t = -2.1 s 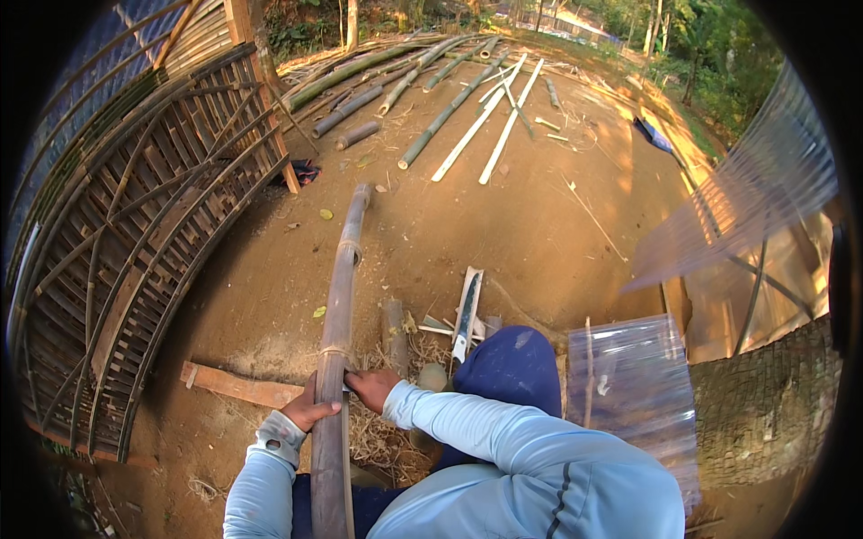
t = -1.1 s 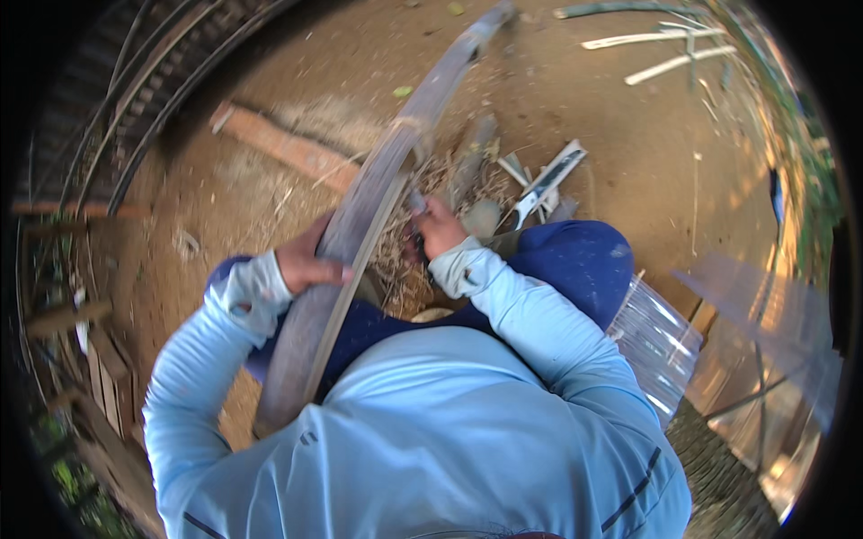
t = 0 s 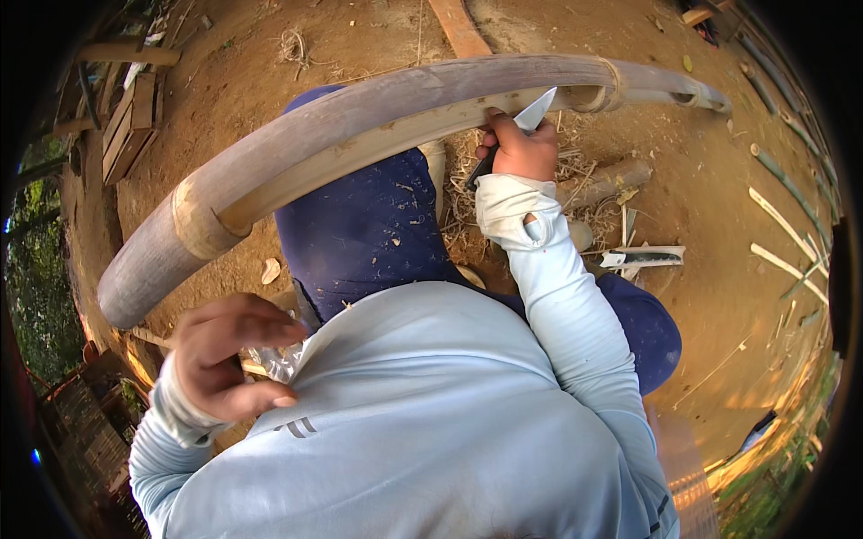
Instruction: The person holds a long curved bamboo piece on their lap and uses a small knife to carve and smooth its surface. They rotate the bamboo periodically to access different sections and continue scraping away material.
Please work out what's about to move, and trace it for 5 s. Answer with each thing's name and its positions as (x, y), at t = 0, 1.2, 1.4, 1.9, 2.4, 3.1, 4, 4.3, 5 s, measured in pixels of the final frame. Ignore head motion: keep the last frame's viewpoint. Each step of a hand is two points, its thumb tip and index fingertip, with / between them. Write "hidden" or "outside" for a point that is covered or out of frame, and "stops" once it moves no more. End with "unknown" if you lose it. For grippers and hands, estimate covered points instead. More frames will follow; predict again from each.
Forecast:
long slotted bamboo pole: (384, 115) outside outside (354, 3) (386, 77) (376, 90) (332, 97) (321, 101) (308, 103)
small dark-handled knife: (514, 129) (597, 206) (590, 208) (553, 211) (534, 150) (544, 119) (465, 133) (449, 134) (454, 134)
right hand: (496, 109)/(503, 115) (620, 181)/(600, 178) (614, 180)/(593, 178) (565, 181)/(550, 187) (535, 123)/(523, 144) (532, 102)/(528, 125) (475, 122)/(477, 148) (466, 125)/(468, 149) (459, 121)/(459, 148)

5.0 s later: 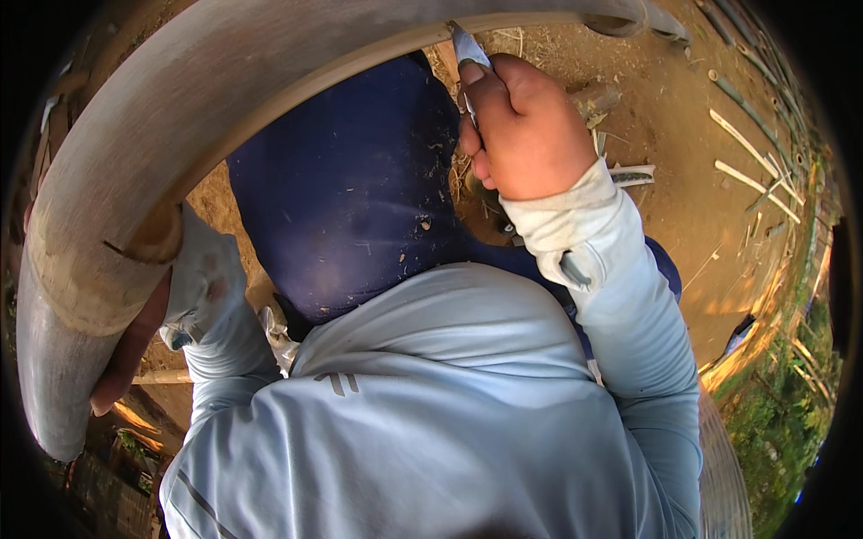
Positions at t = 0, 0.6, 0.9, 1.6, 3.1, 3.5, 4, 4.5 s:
long slotted bamboo pole: (256, 61) (261, 56) (261, 54) (287, 57) (271, 51) stops
small dark-handled knife: (469, 74) (495, 73) (504, 84) (549, 105) (519, 102) (433, 105) (478, 102) (472, 107)
left hand: (104, 398)/(59, 258) (99, 395)/(59, 268) (96, 402)/(53, 290) (103, 424)/(49, 387) unknown
right hand: (477, 59)/(474, 91) (489, 53)/(482, 88) (492, 52)/(484, 85) (543, 61)/(524, 84) (504, 65)/(491, 96) (440, 87)/(433, 121) (477, 70)/(470, 109) (474, 81)/(467, 113)

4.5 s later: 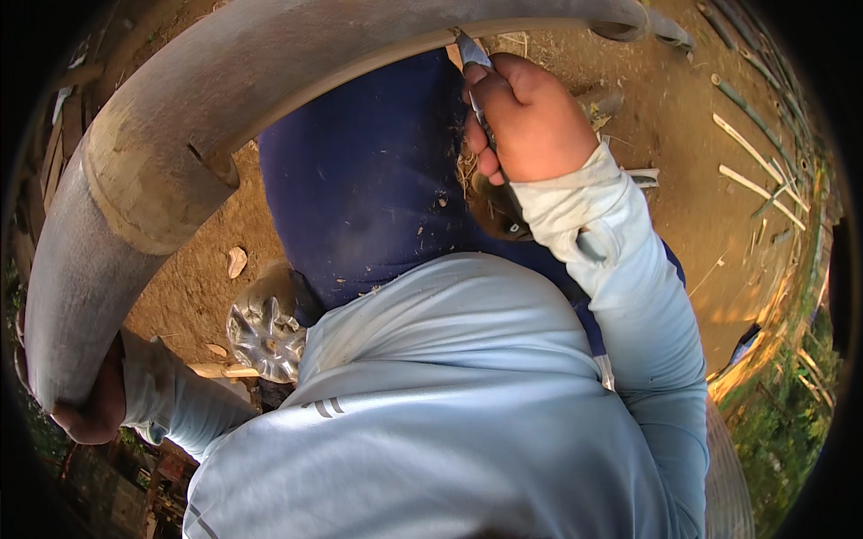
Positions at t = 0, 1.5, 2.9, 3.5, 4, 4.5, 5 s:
long slotted bamboo pole: (294, 51) (304, 44) (305, 47) (304, 47) (314, 42) stops
small dark-handled knife: (477, 94) (469, 89) (426, 100) (402, 106) (434, 97) (453, 106) (432, 101)
right hand: (478, 70)/(473, 101) (469, 72)/(461, 104) (428, 88)/(427, 114) (422, 94)/(415, 118) (420, 89)/(415, 117) (429, 92)/(424, 128) (407, 103)/(408, 131)

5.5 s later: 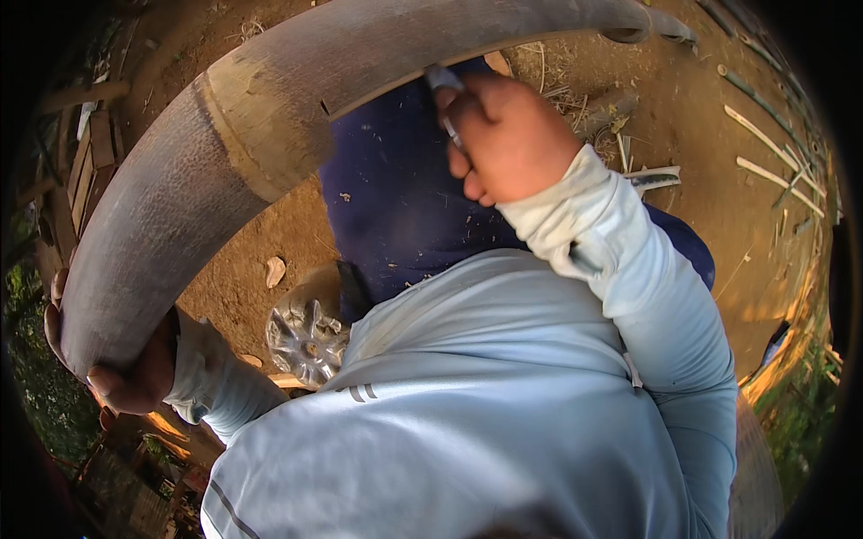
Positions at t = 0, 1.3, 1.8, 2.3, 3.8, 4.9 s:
small dark-handled knife: (446, 108) (375, 122) (340, 135) (331, 136) (395, 187) (364, 190)
right hand: (436, 98)/(441, 125) (384, 119)/(392, 138) (359, 136)/(363, 137) (354, 137)/(350, 136) (429, 207)/(381, 164) (383, 218)/(361, 173)

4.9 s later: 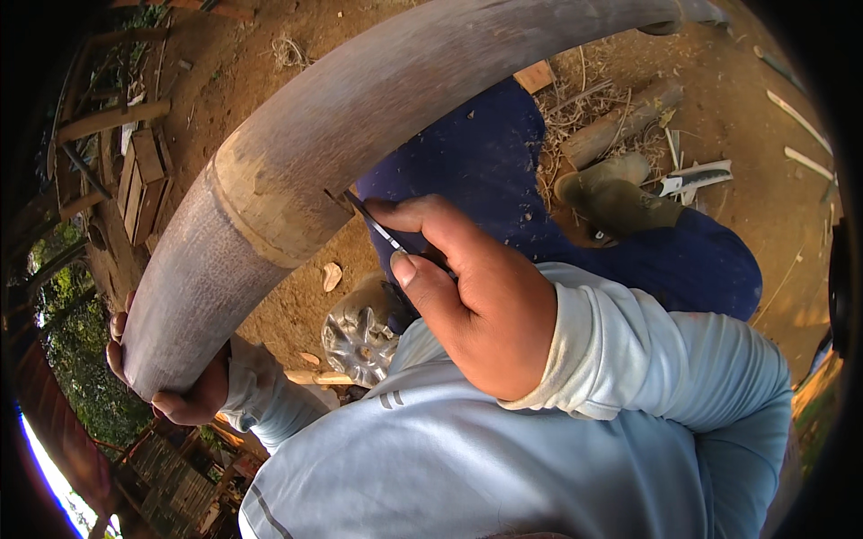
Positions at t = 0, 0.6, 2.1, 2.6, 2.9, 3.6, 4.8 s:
long slotted bamboo pole: (384, 86) (385, 82) (376, 73) (400, 64) (403, 73) (390, 85) (402, 89)
small dark-handled knife: (388, 239) (403, 241) (657, 125) (592, 93) (614, 69) (543, 100) (515, 112)
left hand: (155, 404)/(106, 341) (159, 395)/(106, 335) (122, 379)/(108, 299) (132, 380)/(112, 310) (141, 391)/(108, 319) (145, 396)/(112, 322) (164, 366)/(134, 297)
right hand: (406, 266)/(385, 221) (418, 274)/(397, 229) (646, 121)/(635, 111) (589, 75)/(579, 89) (609, 48)/(599, 63) (545, 90)/(543, 113) (522, 104)/(521, 124)

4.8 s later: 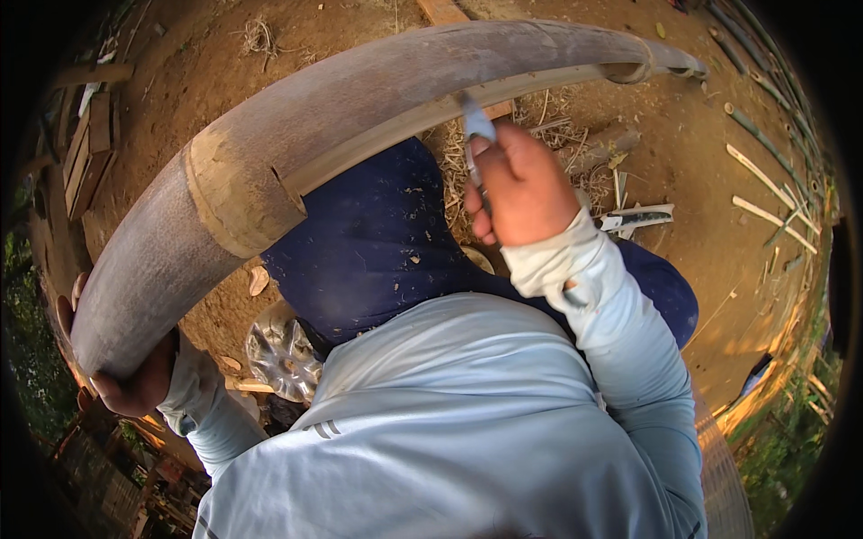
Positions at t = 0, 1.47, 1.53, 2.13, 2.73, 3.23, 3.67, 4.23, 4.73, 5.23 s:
long slotted bamboo pole: (364, 101) (361, 102) (364, 105) (358, 95) (355, 96) (353, 95) (347, 98) (350, 96) (340, 95) (340, 87)
small dark-handled knife: (476, 146) (389, 188) (380, 194) (360, 190) (386, 177) (378, 171) (361, 172) (318, 209) (397, 170) (398, 171)
left hand: (96, 379)/(67, 294) (93, 385)/(65, 296) (94, 385)/(66, 294) (94, 379)/(69, 289) (95, 379)/(68, 291) (95, 382)/(67, 293) (92, 381)/(64, 295) (93, 377)/(63, 292) (86, 378)/(63, 290) (73, 367)/(63, 279)
right hand: (485, 140)/(479, 159) (429, 177)/(427, 198) (406, 195)/(407, 211) (374, 198)/(387, 212) (381, 186)/(385, 203) (364, 193)/(374, 204) (356, 197)/(364, 197) (338, 216)/(350, 205) (351, 191)/(359, 181) (345, 214)/(353, 160)

